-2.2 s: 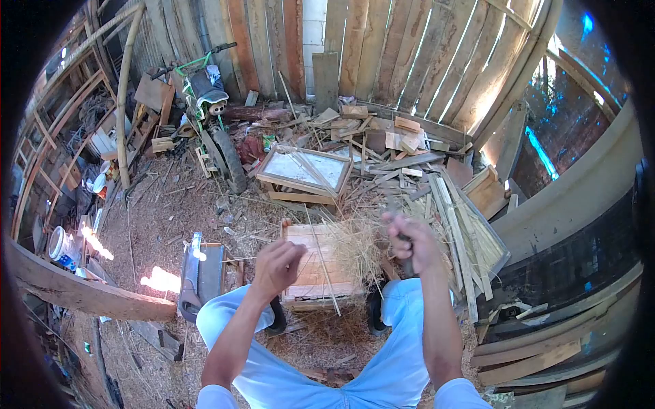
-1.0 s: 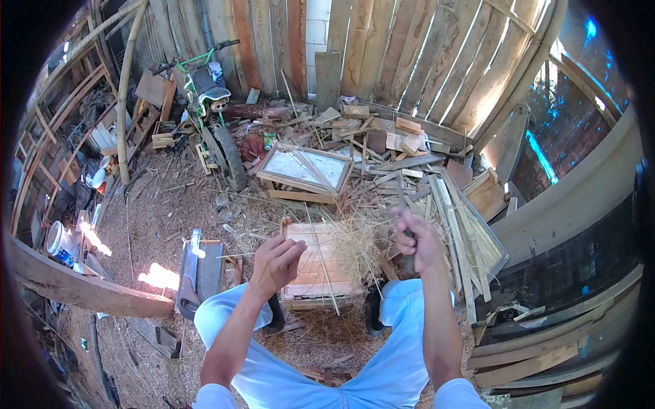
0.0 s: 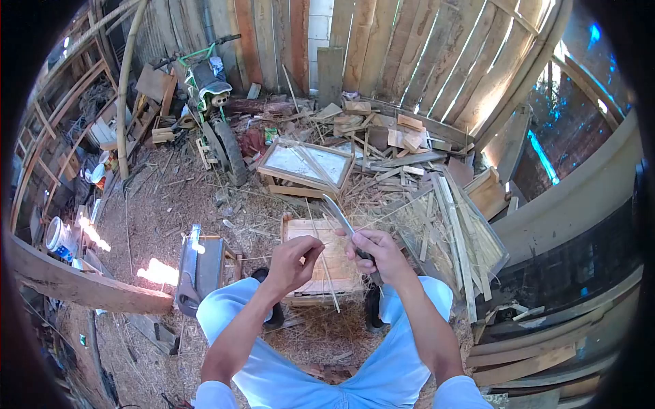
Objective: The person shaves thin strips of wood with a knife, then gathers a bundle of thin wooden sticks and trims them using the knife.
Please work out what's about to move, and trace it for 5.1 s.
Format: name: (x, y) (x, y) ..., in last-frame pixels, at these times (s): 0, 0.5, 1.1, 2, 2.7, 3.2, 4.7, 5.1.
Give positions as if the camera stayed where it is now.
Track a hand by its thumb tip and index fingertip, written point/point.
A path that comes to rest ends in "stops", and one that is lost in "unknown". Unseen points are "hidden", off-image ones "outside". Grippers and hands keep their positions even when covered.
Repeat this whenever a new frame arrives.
knife with dark handle: (351, 234) (405, 212) (402, 212) (384, 235) (400, 226) (348, 229) (345, 230) (335, 242)
thin wooden strip: (340, 238) (332, 239) (289, 165) (257, 210) (284, 218) (274, 197) (334, 237) (341, 240)
left hand: (320, 247)/(319, 247) (305, 248)/(304, 246) (284, 215)/(286, 212) (215, 197)/(216, 195) (209, 198)/(209, 196) (310, 219)/(305, 214) (328, 239)/(333, 236) (332, 244)/(336, 244)
right hand: (357, 233)/(341, 231) (410, 209)/(395, 206) (400, 209)/(392, 207) (384, 237)/(384, 234) (395, 232)/(395, 229) (340, 240)/(343, 239) (350, 227)/(345, 214) (341, 240)/(330, 242)

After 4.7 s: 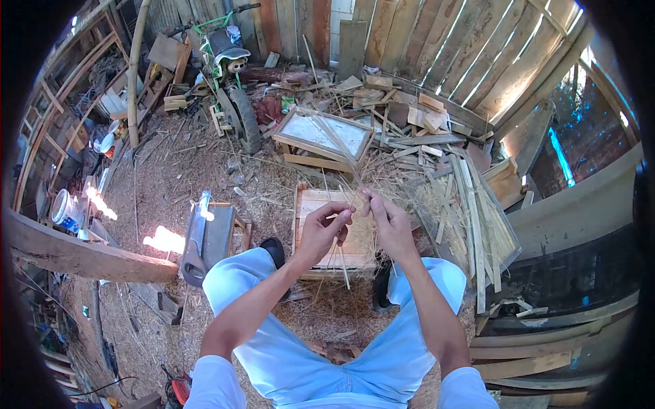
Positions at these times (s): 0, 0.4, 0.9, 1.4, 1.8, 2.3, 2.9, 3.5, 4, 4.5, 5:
knife with dark handle: (366, 202) (356, 215) (374, 206) (363, 222) (363, 227) (396, 206) (391, 211) (370, 225) (365, 223) (390, 212) (390, 212)
thin wooden strip: (354, 210) (362, 213) (377, 216) (382, 217) (382, 222) (388, 220) (389, 221) (389, 222) (384, 219) (380, 215) (389, 218)
left hand: (348, 211)/(352, 208) (351, 216)/(356, 217) (360, 221)/(362, 223) (357, 221)/(362, 225) (358, 228)/(362, 232) (357, 233)/(361, 236) (364, 233)/(366, 237) (360, 234)/(364, 237) (360, 229)/(362, 231) (352, 224)/(355, 227) (362, 232)/(366, 238)
right hand: (373, 200)/(368, 186) (362, 212)/(350, 214) (378, 208)/(371, 215) (367, 220)/(358, 208) (369, 225)/(360, 225) (398, 207)/(384, 206) (395, 212)/(384, 216) (380, 221)/(372, 227) (371, 222)/(360, 219) (396, 210)/(385, 202) (393, 210)/(380, 214)

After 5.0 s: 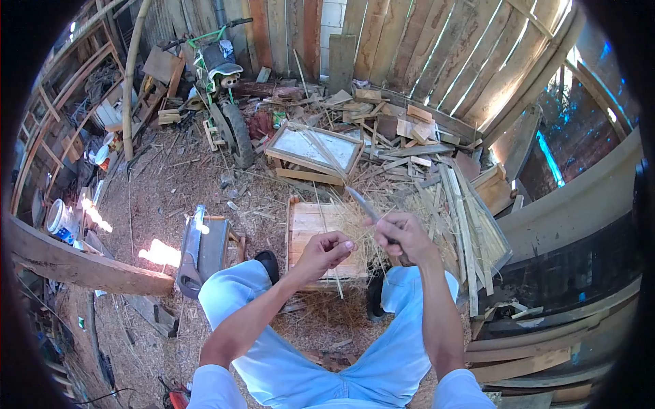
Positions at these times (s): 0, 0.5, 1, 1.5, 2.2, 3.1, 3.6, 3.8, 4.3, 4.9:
knife with dark handle: (378, 221) (361, 229) (391, 209) (349, 233) (356, 225) (395, 215) (354, 230) (381, 211) (422, 207) (388, 210)
left hand: (352, 241)/(356, 247) (348, 241)/(352, 247) (343, 235)/(346, 240) (340, 229)/(343, 233) (349, 237)/(351, 243) (359, 247)/(360, 251) (347, 235)/(352, 241) (352, 240)/(355, 247) (355, 249)/(356, 255) (360, 238)/(361, 244)
right hand: (381, 220)/(368, 224) (369, 228)/(359, 234) (394, 207)/(382, 204) (352, 233)/(342, 221) (359, 224)/(347, 226) (398, 202)/(388, 207) (355, 230)/(346, 232) (380, 212)/(370, 218) (428, 188)/(415, 187) (392, 205)/(382, 212)

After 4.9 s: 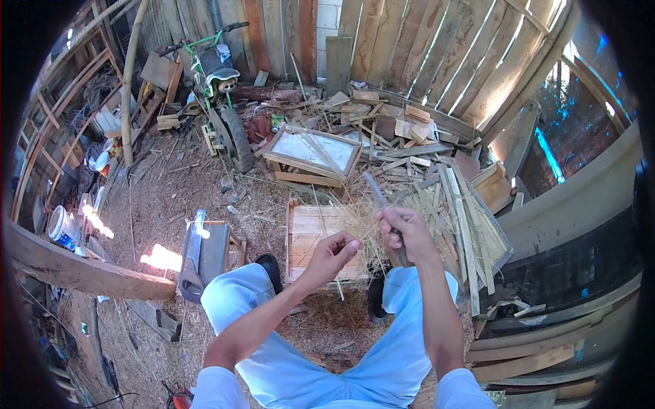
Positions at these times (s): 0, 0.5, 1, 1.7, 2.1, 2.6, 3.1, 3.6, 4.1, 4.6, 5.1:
knife with dark handle: (386, 212) (351, 232) (414, 205) (378, 218) (418, 205) (386, 209) (361, 233) (395, 220) (361, 223) (385, 224) (373, 225)
thin wooden strip: (382, 225) (371, 223) (381, 223) (373, 223) (370, 224) (309, 194) (284, 196) (290, 200) (298, 192) (286, 196) (309, 207)
left hand: (358, 240)/(360, 246) (351, 240)/(353, 246) (350, 244)/(351, 249) (350, 237)/(347, 237) (339, 240)/(335, 240) (317, 205)/(319, 206) (287, 192)/(289, 193) (232, 180)/(236, 180) (311, 198)/(312, 198) (255, 181)/(259, 181) (305, 197)/(307, 196)
right hand: (389, 206)/(379, 214) (358, 226)/(348, 232) (415, 196)/(403, 201) (382, 212)/(371, 219) (419, 196)/(411, 202) (383, 207)/(375, 212) (356, 245)/(359, 241) (393, 226)/(393, 225) (358, 230)/(358, 231) (380, 230)/(381, 232) (364, 227)/(363, 218)

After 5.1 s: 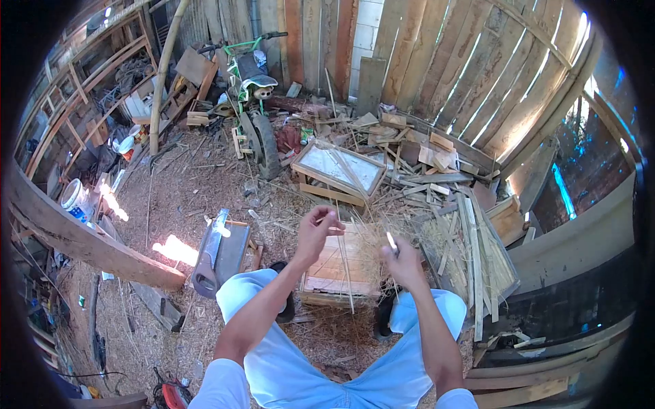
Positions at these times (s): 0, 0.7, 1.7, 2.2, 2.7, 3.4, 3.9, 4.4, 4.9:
knife with dark handle: (393, 244) (377, 246) (439, 234) (382, 245) (383, 245) (379, 244) (424, 231) (390, 239) (452, 228)
thin wooden strip: (338, 220) (392, 240) (392, 244) (395, 241) (389, 241) (392, 241) (389, 243) (387, 242) (385, 240)
left hand: (335, 211)/(337, 209) (368, 249)/(370, 250) (360, 253)/(360, 257) (364, 252)/(364, 258) (359, 251)/(360, 254) (363, 254)/(363, 254) (358, 255)/(359, 256) (358, 252)/(359, 250) (350, 247)/(351, 245)
right hand: (385, 245)/(385, 236) (384, 244)/(373, 242) (442, 225)/(429, 225) (387, 245)/(374, 243) (391, 244)/(377, 241) (384, 245)/(370, 243) (428, 230)/(416, 232) (395, 241)/(384, 243) (453, 222)/(442, 220)

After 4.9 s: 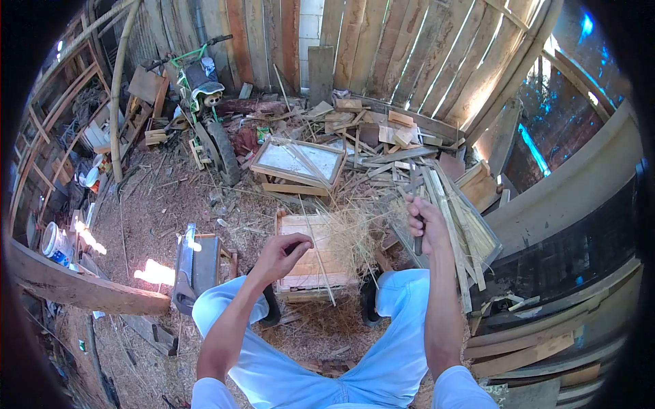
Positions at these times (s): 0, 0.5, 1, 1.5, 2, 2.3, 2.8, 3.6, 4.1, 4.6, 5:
knife with dark handle: (416, 204) (360, 217) (343, 234) (410, 207) (351, 227) (355, 225) (389, 211) (372, 210) (334, 231) (377, 214) (436, 203)
thin wooden strip: (346, 228) (347, 227) (344, 231) (341, 225) (344, 231) (343, 231) (342, 230) (324, 215) (335, 230) (338, 229) (327, 231)
left hand: (311, 241)/(312, 239) (315, 242)/(316, 239) (319, 245)/(321, 239) (303, 242)/(307, 237) (317, 242)/(319, 237) (317, 243)/(319, 239) (314, 244)/(317, 240) (306, 229)/(307, 228) (319, 237)/(320, 236) (311, 241)/(311, 240) (291, 246)/(291, 245)
right hand: (416, 197)/(404, 198) (364, 217)/(352, 222) (346, 231)/(335, 236) (412, 199)/(401, 200) (354, 224)/(349, 234) (359, 223)/(349, 227) (392, 207)/(381, 206) (376, 207)/(367, 203) (336, 232)/(326, 224) (381, 209)/(370, 207) (443, 190)/(435, 186)

